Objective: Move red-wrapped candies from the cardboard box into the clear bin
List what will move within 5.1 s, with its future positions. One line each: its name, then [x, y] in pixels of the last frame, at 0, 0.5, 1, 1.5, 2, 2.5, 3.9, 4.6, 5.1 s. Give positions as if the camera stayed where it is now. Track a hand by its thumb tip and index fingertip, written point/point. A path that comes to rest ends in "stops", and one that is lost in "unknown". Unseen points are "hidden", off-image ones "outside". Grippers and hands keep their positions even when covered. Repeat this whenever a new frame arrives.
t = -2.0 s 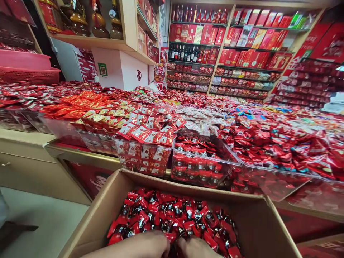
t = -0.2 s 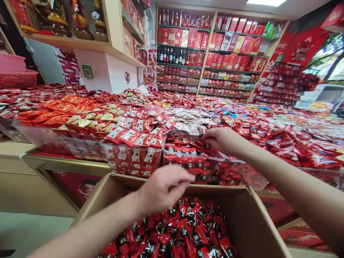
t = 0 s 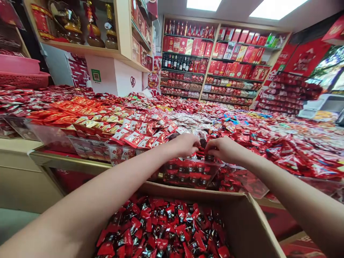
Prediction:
left hand: [198, 152]/[201, 151] [198, 169]/[196, 164] [198, 164]/[197, 163] [199, 166]/[201, 159] [177, 225]/[180, 231] [163, 238]/[171, 221] [165, 223]/[167, 217] unknown
right hand: [210, 151]/[206, 153] [211, 160]/[206, 160] [210, 167]/[207, 164] [211, 160]/[205, 161] [187, 233]/[182, 237] [176, 241]/[171, 238] [173, 148]/[174, 147] [173, 145]/[175, 147] [167, 218]/[164, 218]

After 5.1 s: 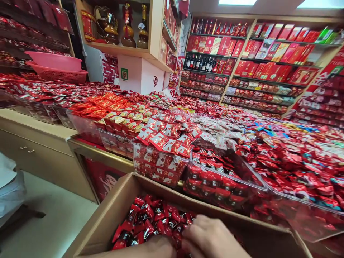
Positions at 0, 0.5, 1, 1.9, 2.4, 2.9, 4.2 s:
red and black wrapped candy: hidden [194, 228] [192, 227] [207, 157] hidden hidden hidden
left hand: outside [194, 226]/[190, 229] [200, 251]/[196, 232] outside/[195, 255] outside outside [190, 220]/[189, 228]
right hand: [191, 236]/[187, 235] [198, 234]/[196, 236] [197, 230]/[194, 230] [203, 161]/[208, 159] [207, 162]/[211, 164] [212, 174]/[210, 174] [197, 253]/[196, 249]

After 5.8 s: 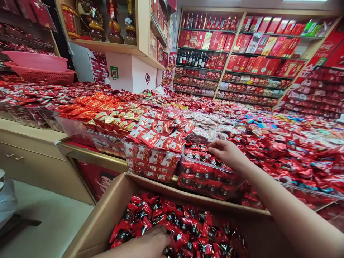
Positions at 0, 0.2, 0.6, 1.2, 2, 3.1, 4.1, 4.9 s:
red and black wrapped candy: hidden hidden hidden [185, 228] [226, 142] [207, 159] hidden hidden
red and black wrapped candy: hidden hidden hidden hidden hidden hidden [185, 243] [192, 228]
right hand: [209, 148]/[209, 148] [206, 165]/[201, 162] outside/[178, 255] [184, 235]/[180, 241] [231, 144]/[225, 143] [209, 162]/[206, 158] unknown

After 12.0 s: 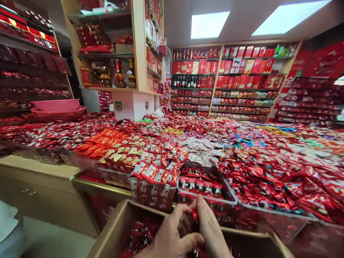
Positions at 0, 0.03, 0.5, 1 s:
red and black wrapped candy: [195, 216] [193, 213] [187, 205] [183, 205]
left hand: [199, 246]/[191, 222] [198, 236]/[192, 220] [185, 210]/[184, 195] [183, 202]/[182, 188]
right hand: [200, 203]/[193, 215] [199, 200]/[191, 212] [193, 199]/[193, 204] unknown

